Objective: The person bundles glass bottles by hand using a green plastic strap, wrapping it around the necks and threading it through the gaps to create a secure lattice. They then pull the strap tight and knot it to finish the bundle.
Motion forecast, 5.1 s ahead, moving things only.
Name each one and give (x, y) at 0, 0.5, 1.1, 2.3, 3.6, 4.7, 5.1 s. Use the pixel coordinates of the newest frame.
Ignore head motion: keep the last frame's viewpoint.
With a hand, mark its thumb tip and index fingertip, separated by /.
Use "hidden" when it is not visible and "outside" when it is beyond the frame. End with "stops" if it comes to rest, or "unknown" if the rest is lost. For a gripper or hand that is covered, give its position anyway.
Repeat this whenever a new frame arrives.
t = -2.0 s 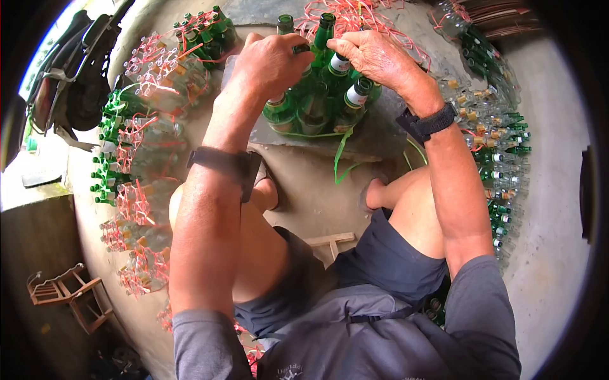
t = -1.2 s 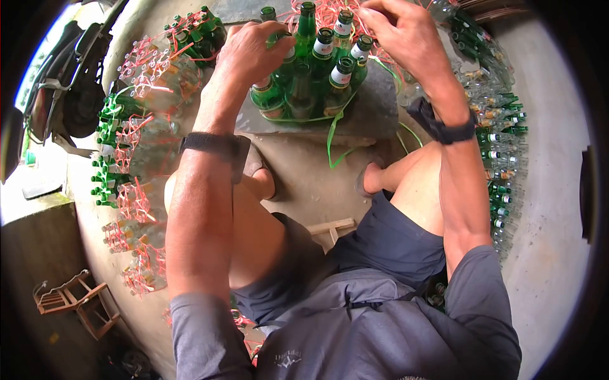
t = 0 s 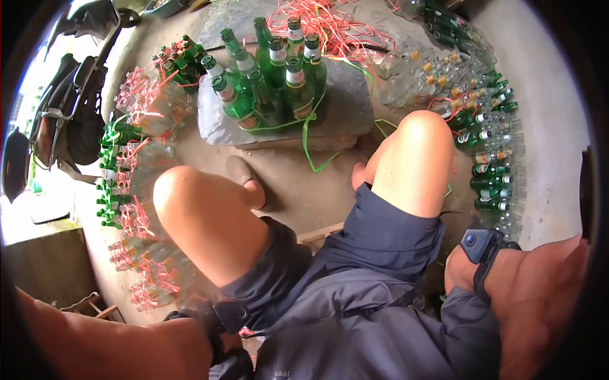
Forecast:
green plastic strap: (308, 121) (308, 121) (308, 121) (315, 110) (305, 79) (317, 78) (318, 79)
left hand: outside/(71, 364) outside (131, 177)/(108, 119) (293, 109)/(278, 84) (302, 84)/(285, 69) stops
right hand: (523, 322)/(550, 264) (513, 260)/(521, 216) (317, 97)/(314, 95) (320, 101)/(333, 105) (287, 59)/(297, 55) (307, 58)/(315, 60) (319, 76)/(325, 77)

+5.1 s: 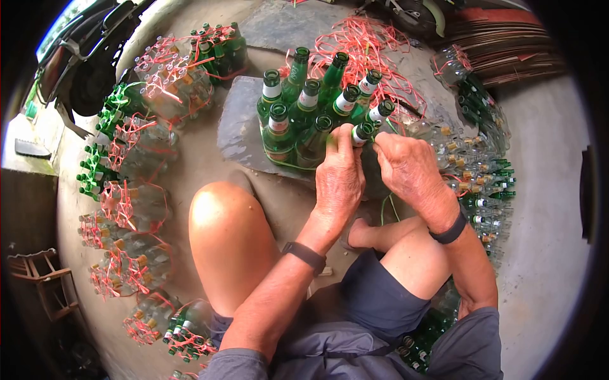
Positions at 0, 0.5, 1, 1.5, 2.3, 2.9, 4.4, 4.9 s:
green plastic strap: (371, 142) (370, 149) (370, 151) (384, 164) (365, 114) (259, 68) (269, 107) (327, 143)
left hand: (357, 147)/(348, 126) (354, 151)/(345, 127) (361, 181)/(374, 154) (348, 156)/(355, 151) (313, 147)/(325, 144) (295, 138)/(313, 140) (297, 132)/(314, 140) (303, 128)/(313, 138)
right hand: (381, 147)/(386, 150) (374, 168)/(385, 171) (370, 194)/(384, 193) (432, 175)/(437, 174) (454, 88)/(459, 100) (319, 34)/(325, 36) (342, 56)/(360, 62) (370, 72)/(371, 85)

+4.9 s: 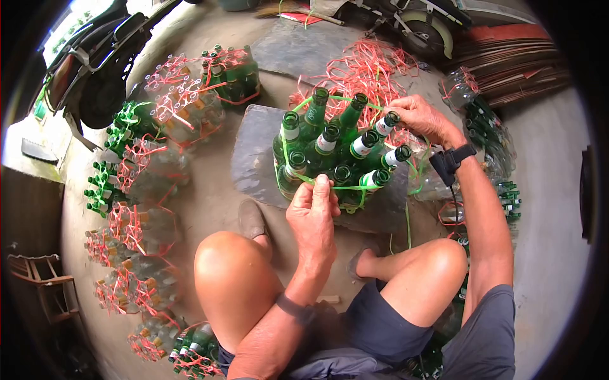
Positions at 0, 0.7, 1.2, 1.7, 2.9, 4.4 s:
left hand: (321, 175)/(330, 184) (338, 194)/(333, 189) (371, 196)/(360, 171) (373, 188)/(363, 169) (375, 188)/(368, 169) (373, 194)/(366, 172)
right hand: (386, 110)/(386, 123) (404, 161)/(403, 149) (396, 167)/(400, 149) (399, 163)/(402, 159) (399, 188)/(403, 188) (373, 194)/(377, 186)

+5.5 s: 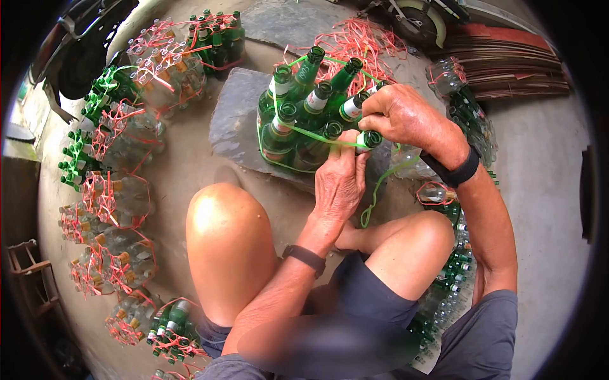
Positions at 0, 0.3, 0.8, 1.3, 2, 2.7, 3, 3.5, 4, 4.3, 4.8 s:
green plastic strap: (335, 142) (339, 143) (340, 144) (345, 144) (352, 144) (364, 158) (364, 156) (354, 152) (344, 144) (333, 141) (333, 140)
left hand: (364, 154)/(357, 131) (364, 154)/(357, 132) (363, 153)/(357, 132) (363, 153)/(357, 131) (364, 152)/(358, 132) (353, 168)/(348, 168) (361, 172)/(362, 180) (341, 154)/(340, 158) (333, 148)/(323, 151) (331, 146)/(323, 158) (334, 145)/(325, 158)
right hand: (367, 125)/(374, 120) (373, 125)/(383, 125) (381, 136)/(383, 134) (387, 149)/(390, 141) (374, 158)/(379, 157) (354, 191)/(358, 188) (343, 205)/(345, 196) (360, 218)/(363, 211) (363, 131)/(355, 129) (347, 133)/(342, 130) (354, 132)/(340, 127)

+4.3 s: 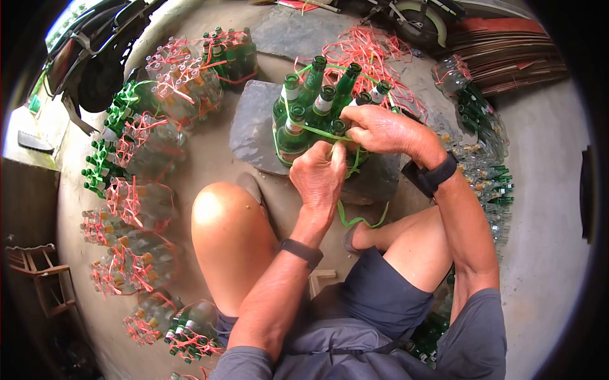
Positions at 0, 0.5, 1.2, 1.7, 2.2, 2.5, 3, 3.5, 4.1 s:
green plastic strap: (341, 139) (341, 138) (343, 137) (345, 137) (353, 137) (354, 139) stops
left hand: (339, 143)/(333, 155) (341, 142)/(335, 155) (342, 143)/(337, 156) (343, 144)/(338, 160) (348, 145)/(342, 162) (353, 147)/(346, 163) (354, 147)/(346, 166) (355, 149)/(350, 160) (356, 148)/(353, 160)
right hand: (352, 131)/(348, 128) (358, 129)/(346, 126) (377, 129)/(368, 124) (377, 116)/(371, 112) (378, 113)/(385, 108) (372, 109)/(381, 108) (361, 97)/(367, 92) (354, 95)/(368, 90) (351, 92)/(368, 92)

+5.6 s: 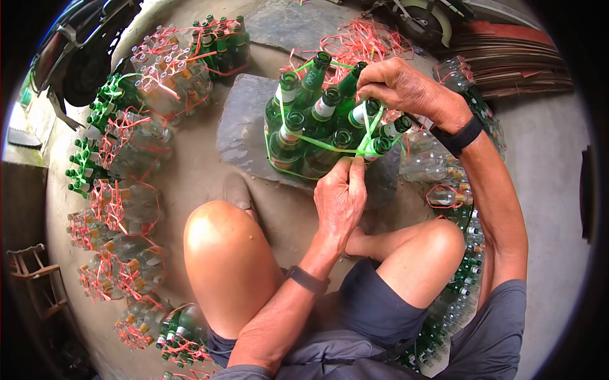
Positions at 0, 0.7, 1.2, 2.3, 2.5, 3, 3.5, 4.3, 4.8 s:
green plastic strap: (363, 148) (360, 147) (355, 150) (350, 153) (349, 153) (353, 151) stops
left hand: (357, 160)/(359, 168) (352, 162)/(354, 171) (347, 165)/(350, 177) (332, 177)/(338, 192) (330, 179)/(335, 190) (336, 160)/(327, 167) (348, 160)/(342, 175) (339, 165)/(332, 168) (334, 168)/(331, 170)
right hand: (362, 95)/(362, 92) (366, 96)/(357, 93) (367, 95)/(359, 97) (359, 171)/(357, 170) (332, 174)/(332, 180) (336, 172)/(342, 180) (334, 195)/(335, 191) (369, 155)/(377, 142) (371, 154)/(376, 142)

